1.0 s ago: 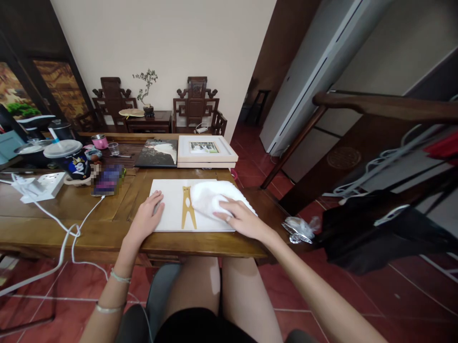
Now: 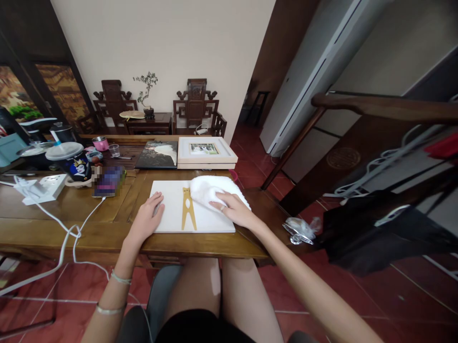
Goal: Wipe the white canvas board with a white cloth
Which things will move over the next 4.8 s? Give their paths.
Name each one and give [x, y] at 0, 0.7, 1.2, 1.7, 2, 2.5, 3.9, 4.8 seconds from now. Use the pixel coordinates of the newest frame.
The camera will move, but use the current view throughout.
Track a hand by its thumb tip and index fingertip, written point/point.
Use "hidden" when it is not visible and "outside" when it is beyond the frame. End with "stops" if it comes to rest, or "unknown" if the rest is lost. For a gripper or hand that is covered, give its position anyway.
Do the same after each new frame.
white cloth: [215, 192] [215, 184] [220, 217] [212, 183] [214, 197] [215, 198] [211, 185] [209, 184]
right hand: [210, 202]/[216, 210] [207, 191]/[211, 197] [226, 233]/[230, 236] [204, 187]/[209, 194] [211, 210]/[217, 218] [215, 203]/[216, 208] [205, 189]/[209, 196] [202, 185]/[202, 190]

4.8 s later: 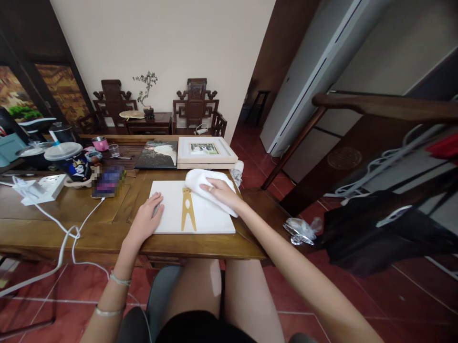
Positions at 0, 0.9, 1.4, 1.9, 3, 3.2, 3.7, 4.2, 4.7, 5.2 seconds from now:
white cloth: [210, 185] [203, 182] [201, 217] [197, 185] [197, 192] [192, 209] [197, 194] [181, 213] [190, 186] [178, 178]
left hand: [164, 205]/[166, 198] [165, 205]/[166, 198] [165, 205]/[167, 198] [165, 206]/[166, 198] [164, 206]/[166, 197] [164, 206]/[166, 197] [165, 205]/[166, 198] [150, 196]/[157, 186] [161, 200]/[166, 197] [163, 200]/[167, 198]
right hand: [203, 186]/[202, 191] [204, 200]/[187, 193] [214, 245]/[188, 245] [198, 204]/[180, 198] [188, 214]/[176, 207] [193, 235]/[177, 230] [203, 214]/[184, 210] [181, 239]/[165, 239] [194, 200]/[177, 197] [179, 187]/[166, 186]

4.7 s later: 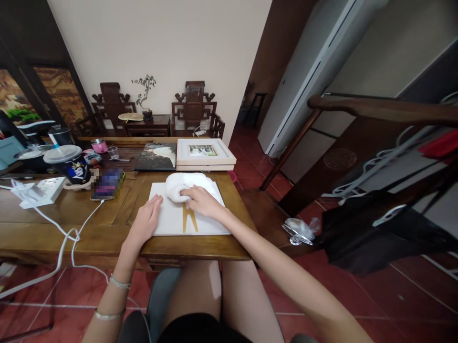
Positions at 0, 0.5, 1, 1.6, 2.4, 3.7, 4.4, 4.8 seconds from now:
white cloth: [189, 187] [177, 179] [218, 197] [214, 188] [218, 201] [214, 190] stops
right hand: [193, 201]/[176, 198] [177, 188]/[165, 187] [229, 215]/[210, 215] [221, 202]/[208, 205] [231, 219]/[213, 218] [218, 204]/[203, 203] [225, 208]/[209, 211] [221, 212]/[205, 210]

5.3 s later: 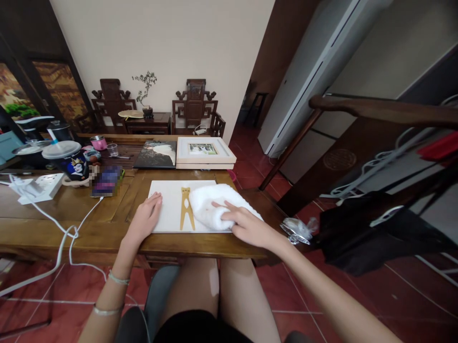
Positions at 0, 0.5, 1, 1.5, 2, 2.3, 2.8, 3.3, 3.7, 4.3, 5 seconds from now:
white cloth: [217, 207] [212, 184] [219, 215] [213, 188] [217, 212] [210, 184] [197, 217] [184, 192] [191, 214] [169, 179] [223, 211]
left hand: [162, 201]/[165, 198] [162, 201]/[165, 198] [162, 202]/[165, 197] [162, 202]/[165, 198] [162, 202]/[165, 198] [162, 202]/[165, 198] [162, 202]/[166, 198] [153, 197]/[157, 187] [161, 201]/[165, 195] [163, 204]/[166, 197] [163, 205]/[165, 198]
right hand: [239, 227]/[219, 229] [216, 201]/[202, 199] [245, 234]/[224, 239] [216, 208]/[201, 204] [241, 235]/[218, 237] [208, 200]/[193, 194] [211, 245]/[189, 248] [175, 215]/[164, 209] [198, 236]/[181, 237] [168, 189]/[158, 190] [239, 234]/[220, 236]

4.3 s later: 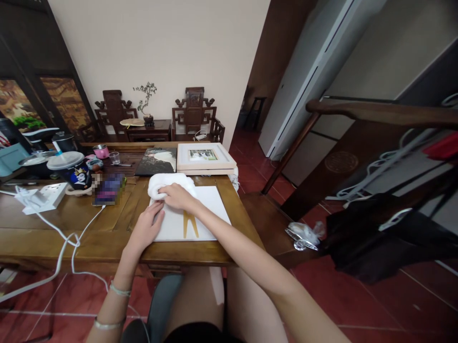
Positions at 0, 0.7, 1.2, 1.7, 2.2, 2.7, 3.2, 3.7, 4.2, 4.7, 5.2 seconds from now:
white cloth: [170, 186] [225, 217] [214, 190] [224, 218] [215, 194] [221, 209] [214, 194] [219, 212] [215, 203] stops
right hand: [169, 196]/[159, 197] [243, 242]/[223, 243] [218, 203]/[207, 206] [240, 244]/[220, 246] [225, 208]/[213, 213] [231, 231]/[214, 230] [222, 210]/[208, 212] [230, 237]/[212, 234] [230, 221]/[215, 224] [225, 228]/[208, 226] [230, 221]/[214, 223]

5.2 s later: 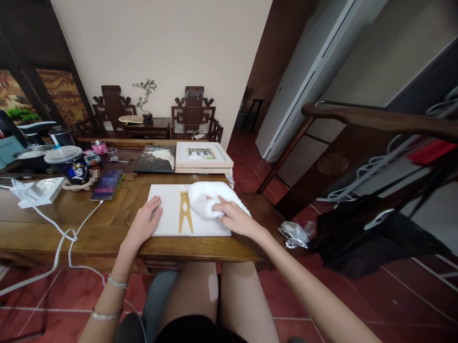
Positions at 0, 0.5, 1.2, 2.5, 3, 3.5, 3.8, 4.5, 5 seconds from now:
white cloth: [214, 199] [214, 202] [209, 184] [188, 200] [197, 220] [192, 190] [193, 221] [190, 188] [185, 223]
left hand: [163, 208]/[164, 201] [163, 208]/[164, 201] [163, 208]/[164, 201] [162, 208]/[165, 200] [162, 208]/[164, 201] [162, 208]/[163, 200] [162, 208]/[165, 201] [158, 202]/[162, 194] [156, 202]/[157, 191]
right hand: [225, 218]/[210, 219] [221, 223]/[206, 221] [208, 198]/[196, 197] [188, 225]/[173, 221] [213, 243]/[197, 248] [186, 208]/[174, 202] [197, 252]/[180, 250] [181, 202]/[172, 196] [188, 249]/[175, 250]

